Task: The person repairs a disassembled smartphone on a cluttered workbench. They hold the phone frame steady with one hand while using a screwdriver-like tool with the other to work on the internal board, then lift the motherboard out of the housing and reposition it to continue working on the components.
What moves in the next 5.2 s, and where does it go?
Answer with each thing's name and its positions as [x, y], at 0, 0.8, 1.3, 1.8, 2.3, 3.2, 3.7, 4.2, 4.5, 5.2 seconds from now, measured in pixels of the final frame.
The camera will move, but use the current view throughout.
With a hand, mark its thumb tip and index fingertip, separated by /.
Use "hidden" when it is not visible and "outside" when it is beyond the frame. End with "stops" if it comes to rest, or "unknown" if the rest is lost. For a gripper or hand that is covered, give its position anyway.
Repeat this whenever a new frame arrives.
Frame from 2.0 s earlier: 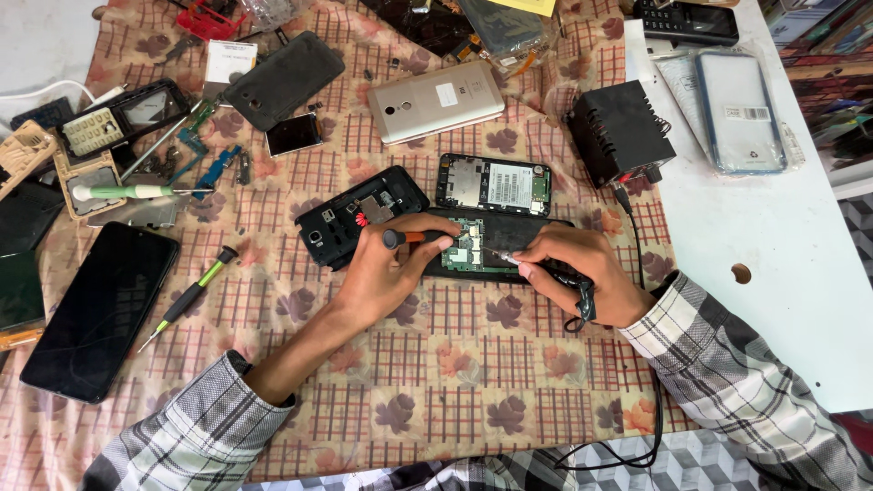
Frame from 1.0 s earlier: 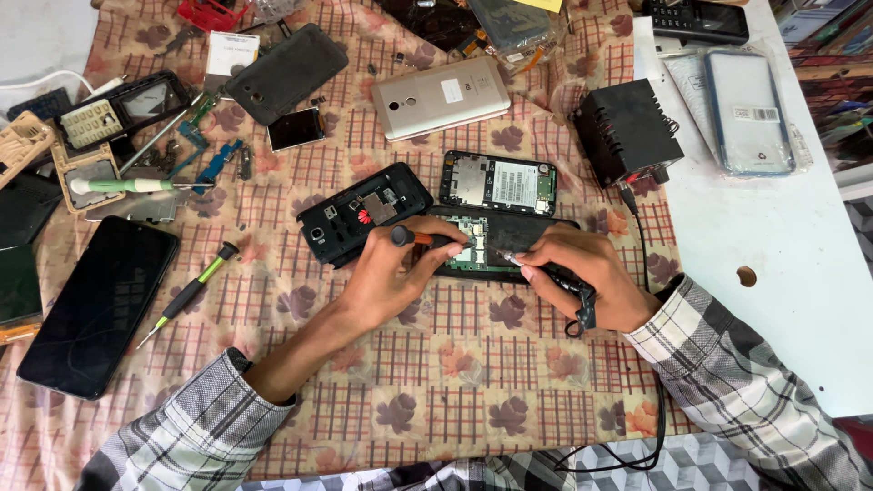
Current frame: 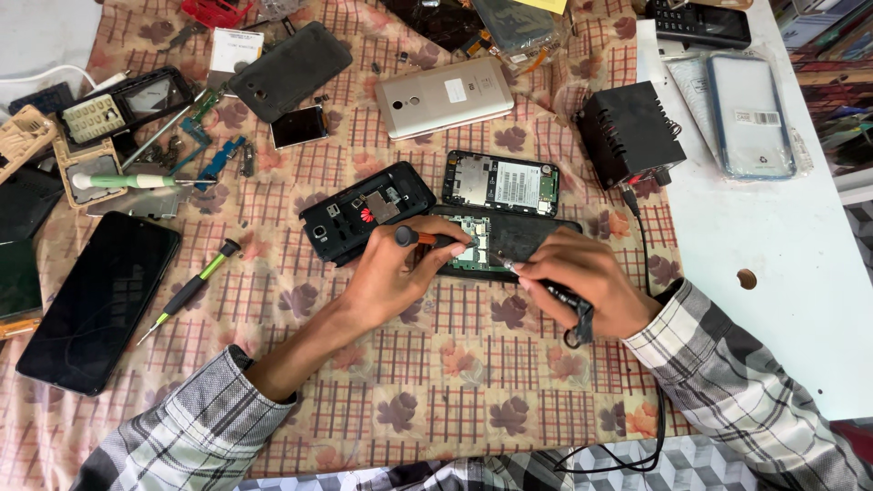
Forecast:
black corded soldering iron: [557, 288] [506, 311] [540, 302] [540, 305] [503, 312] [564, 285] [564, 251] [563, 243] stops
right hand: [525, 283]/[524, 280] [509, 312]/[511, 306] [519, 292]/[518, 286] [514, 294]/[514, 289] [508, 309]/[509, 303] [529, 278]/[532, 278] [543, 258]/[548, 244] [553, 236]/[550, 243] [552, 238]/[549, 247] [546, 227]/[548, 239]

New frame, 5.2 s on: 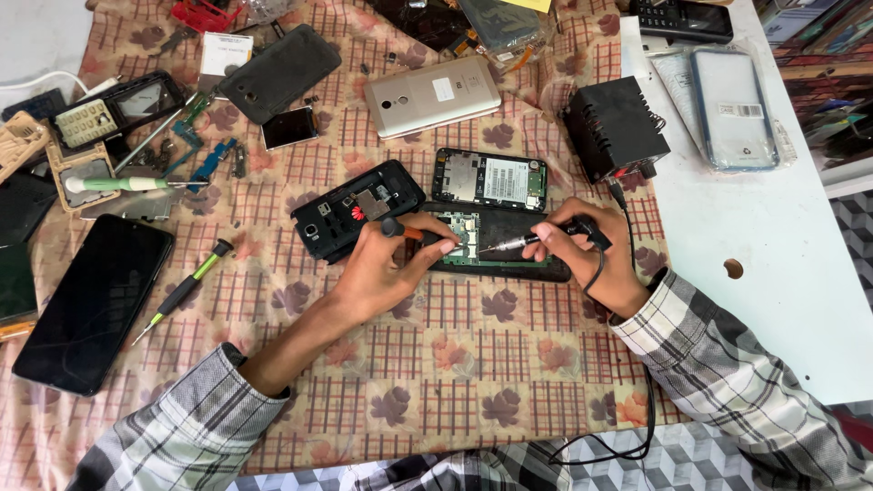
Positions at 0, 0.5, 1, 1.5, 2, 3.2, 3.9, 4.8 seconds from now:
black corded soldering iron: [551, 235] [547, 232] [548, 244] [549, 247] [551, 244] [550, 252] [552, 250] [556, 266]
orange and black screwdriver: [412, 233] [410, 234] [411, 238] [409, 247] [411, 252] [406, 256] [404, 254] [413, 256]
left hand: [446, 247]/[453, 239] [446, 246]/[451, 238] [445, 253]/[451, 243] [444, 260]/[450, 248] [445, 267]/[455, 252] [441, 270]/[451, 253] [441, 269]/[449, 253] [449, 269]/[456, 252]
right hand: [538, 224]/[540, 235] [524, 223]/[531, 230] [518, 239]/[519, 240] [519, 236]/[526, 245] [529, 234]/[534, 246] [522, 247]/[531, 254] [518, 244]/[513, 252] [533, 260]/[535, 269]

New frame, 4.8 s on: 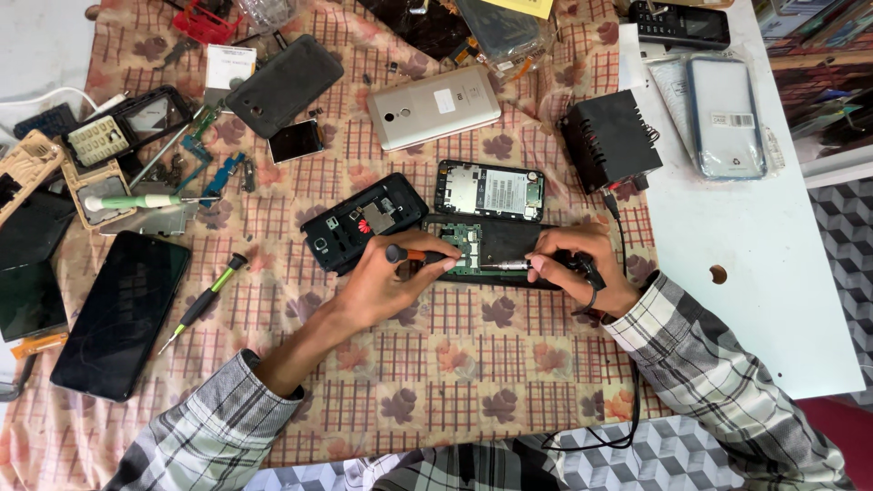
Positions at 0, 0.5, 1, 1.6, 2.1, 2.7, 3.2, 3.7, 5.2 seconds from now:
right hand: [531, 258]/[532, 266] [531, 265]/[534, 273] [530, 270]/[535, 275] [530, 265]/[535, 275] [527, 270]/[529, 268] [524, 278]/[529, 268] stops

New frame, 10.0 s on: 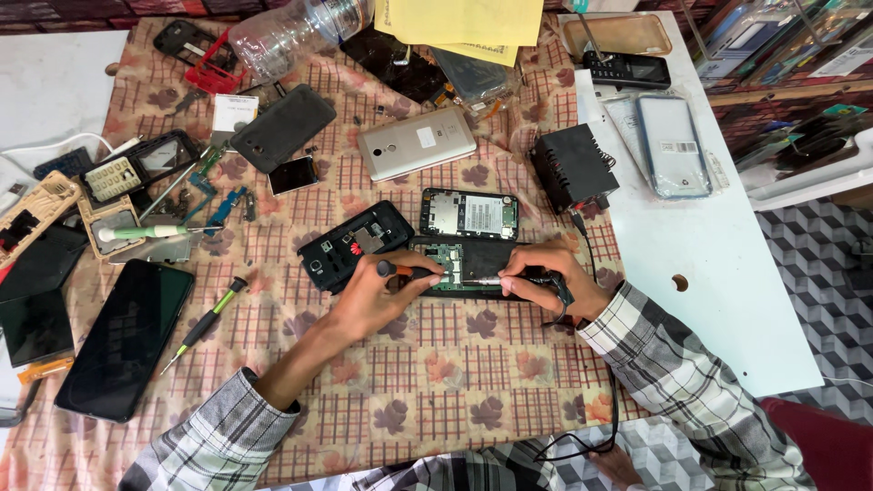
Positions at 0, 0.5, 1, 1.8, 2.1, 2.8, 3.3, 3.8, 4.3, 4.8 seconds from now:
black corded soldering iron: [528, 280] [540, 267] [716, 232] [650, 189] [636, 187] [628, 179] [626, 173] stops
orange and black screwdriver: [402, 270] [406, 265] [408, 262] [405, 263] [404, 263] [407, 264] [407, 265] [410, 264] [388, 253] [369, 253]
left hand: [433, 283]/[439, 270] [435, 278]/[441, 267] [438, 276]/[441, 265] [436, 277]/[441, 264] [436, 277]/[441, 263] [436, 277]/[441, 264] [437, 280]/[443, 267] [440, 278]/[445, 265] [422, 257]/[429, 257] [405, 246]/[404, 251]
right hand: [508, 282]/[508, 286] [515, 267]/[518, 272] [673, 206]/[691, 211] [623, 174]/[638, 166] [616, 176]/[624, 168] [611, 168]/[615, 157] [637, 167]/[626, 146] [641, 165]/[618, 142] [567, 257]/[562, 249] [503, 282]/[500, 277]

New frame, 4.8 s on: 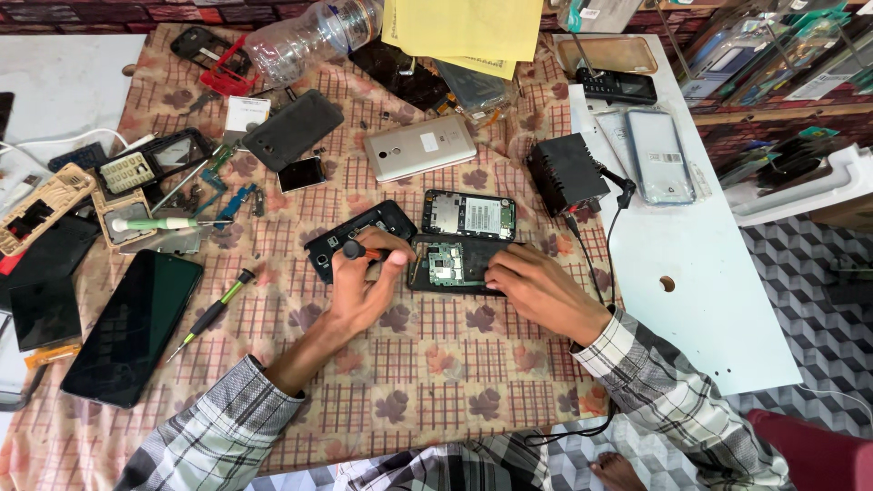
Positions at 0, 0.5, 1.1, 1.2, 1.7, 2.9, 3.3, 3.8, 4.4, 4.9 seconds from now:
orange and black screwdriver: [370, 254] [377, 298] [456, 301] [457, 299] [466, 325] [409, 237] [409, 214] [420, 195] [434, 205] [446, 199]
green L-shaped motherboard: [446, 265] [470, 283] [476, 251] [484, 240] [529, 227] hidden [500, 233] [508, 221] [503, 223] [564, 204]
dark grey phone housing: [475, 265] [475, 265] [475, 266] [475, 264] [475, 290] [467, 301] stops
left hand: [405, 248]/[403, 253] [416, 281]/[409, 281] [430, 295]/[446, 282] [434, 297]/[443, 283] [448, 319]/[454, 309] [435, 256]/[445, 243] [428, 227]/[434, 220] [435, 213]/[433, 177] [438, 244]/[440, 178] [437, 235]/[446, 175]
right hand: [498, 286]/[495, 281] [525, 255]/[523, 249] [542, 247]/[534, 240] [553, 239]/[543, 229] [551, 233]/[555, 221] [461, 253]/[440, 231] [494, 261]/[480, 202] [490, 246]/[489, 192] [483, 247]/[481, 194] [548, 235]/[556, 177]

